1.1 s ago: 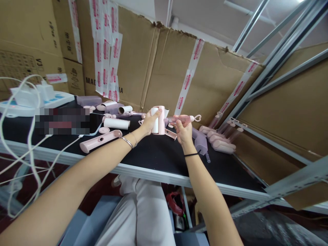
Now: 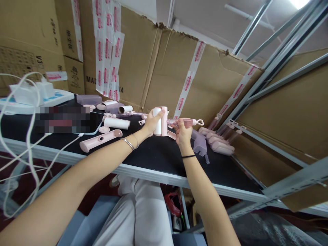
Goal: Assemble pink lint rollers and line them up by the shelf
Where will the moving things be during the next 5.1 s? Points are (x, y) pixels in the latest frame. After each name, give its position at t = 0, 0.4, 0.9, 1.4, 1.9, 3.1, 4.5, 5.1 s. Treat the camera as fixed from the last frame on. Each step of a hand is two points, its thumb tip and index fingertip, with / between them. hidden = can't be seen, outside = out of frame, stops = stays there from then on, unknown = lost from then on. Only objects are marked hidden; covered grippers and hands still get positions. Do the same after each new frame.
pink lint roller head with white roll: (161, 122) (161, 122) (164, 122) (164, 122) (167, 123) hidden (173, 118) (174, 123)
pink handle with heart loop: (185, 122) (186, 122) (191, 122) (188, 122) (190, 120) hidden (158, 99) (164, 106)
translucent purple roller cover: (200, 145) (200, 145) (200, 145) (200, 145) (200, 145) (163, 129) (178, 121) (175, 123)
left hand: (165, 110)/(162, 111) (166, 110)/(161, 111) (168, 112)/(162, 109) (166, 113)/(162, 112) (170, 119)/(165, 113) unknown
right hand: (180, 119)/(181, 120) (177, 119)/(179, 121) (180, 119)/(181, 120) (172, 119)/(170, 121) (175, 118)/(173, 121) (165, 130)/(167, 119) (177, 123)/(180, 117) (177, 121)/(184, 115)

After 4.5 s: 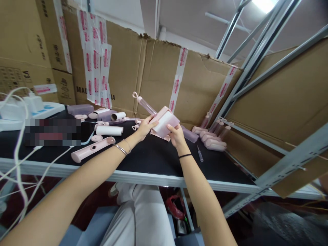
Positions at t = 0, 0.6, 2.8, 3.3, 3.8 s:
pink lint roller head with white roll: (162, 121) (164, 125) (220, 151) stops
pink handle with heart loop: (145, 105) (152, 111) (229, 137) stops
translucent purple roller cover: (167, 124) (165, 126) (220, 152) stops
left hand: (160, 122)/(159, 116) (163, 137)/(161, 125) (161, 126)/(154, 114) (156, 128)/(158, 128) (125, 132)/(126, 125)
right hand: (167, 125)/(170, 119) (168, 124)/(174, 117) (226, 143)/(228, 141) (213, 132)/(223, 129) (173, 125)/(171, 122)

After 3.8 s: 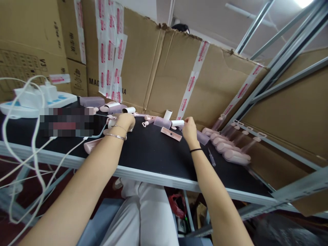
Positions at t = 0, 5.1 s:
white adhesive roll: (121, 126) (155, 120)
left hand: (136, 128)/(136, 120) (159, 108)/(156, 110)

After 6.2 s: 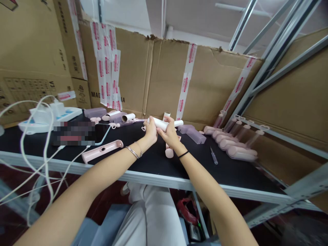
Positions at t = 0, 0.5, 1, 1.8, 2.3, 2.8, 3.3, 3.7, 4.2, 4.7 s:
white adhesive roll: (159, 124) (163, 120) (153, 114) (167, 130) (168, 129) (162, 130) (162, 130) (161, 130) (156, 123) (157, 124)
pink roller frame: (169, 150) (169, 150) (166, 145) (173, 130) (174, 129) (170, 129) (169, 130) (169, 130) (163, 121) (164, 122)
left hand: (150, 117)/(150, 120) (171, 131)/(153, 108) (159, 118)/(147, 106) (168, 146)/(169, 117) (171, 144)/(171, 118) (170, 122)/(167, 117) (169, 122)/(168, 115) (168, 121)/(168, 116) (157, 112)/(157, 111) (157, 111)/(157, 112)
right hand: (158, 130)/(164, 117) (179, 118)/(166, 115) (163, 138)/(167, 141) (173, 125)/(172, 122) (172, 124)/(171, 119) (175, 118)/(173, 112) (173, 119)/(171, 113) (171, 120)/(171, 113) (162, 124)/(166, 113) (166, 123)/(168, 114)

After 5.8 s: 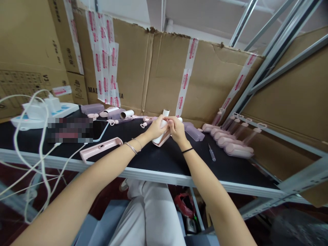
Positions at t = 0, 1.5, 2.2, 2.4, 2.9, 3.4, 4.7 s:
white adhesive roll: (160, 133) (160, 135) (164, 134) (164, 133) (149, 121) (154, 130) (158, 121)
pink roller frame: (165, 137) (166, 139) (166, 140) (166, 139) (154, 119) (159, 126) (157, 127)
pink handle with heart loop: (126, 120) (126, 120) (126, 120) (126, 120) (126, 120) (132, 118) (194, 115)
left hand: (170, 125)/(167, 122) (171, 127)/(169, 126) (174, 136)/(172, 116) (174, 133)/(172, 115) (151, 110)/(145, 108) (135, 119)/(132, 115) (159, 131)/(159, 124)
right hand: (170, 121)/(163, 119) (173, 116)/(170, 124) (174, 116)/(171, 120) (178, 115)/(173, 118) (171, 120)/(171, 120) (155, 133)/(159, 131) (183, 113)/(183, 116)

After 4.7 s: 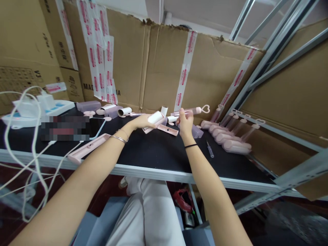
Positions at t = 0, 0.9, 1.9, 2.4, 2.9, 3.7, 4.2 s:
white adhesive roll: (155, 118) (152, 113) (153, 112) (155, 113) (157, 113) (165, 124) (147, 101)
pink roller frame: (154, 125) (159, 113) (160, 113) (162, 114) (165, 113) (166, 119) (142, 100)
pink handle with heart loop: (191, 111) (180, 112) (181, 113) (182, 113) (182, 114) (170, 103) hidden
left hand: (157, 128)/(157, 121) (159, 109)/(158, 113) (160, 108)/(161, 112) (162, 109)/(162, 113) (165, 114)/(160, 109) (163, 116)/(160, 116) (141, 102)/(143, 102)
right hand: (180, 110)/(181, 113) (172, 113)/(176, 110) (172, 116)/(176, 111) (171, 116)/(176, 112) (173, 111)/(172, 114) (187, 115)/(188, 116) unknown

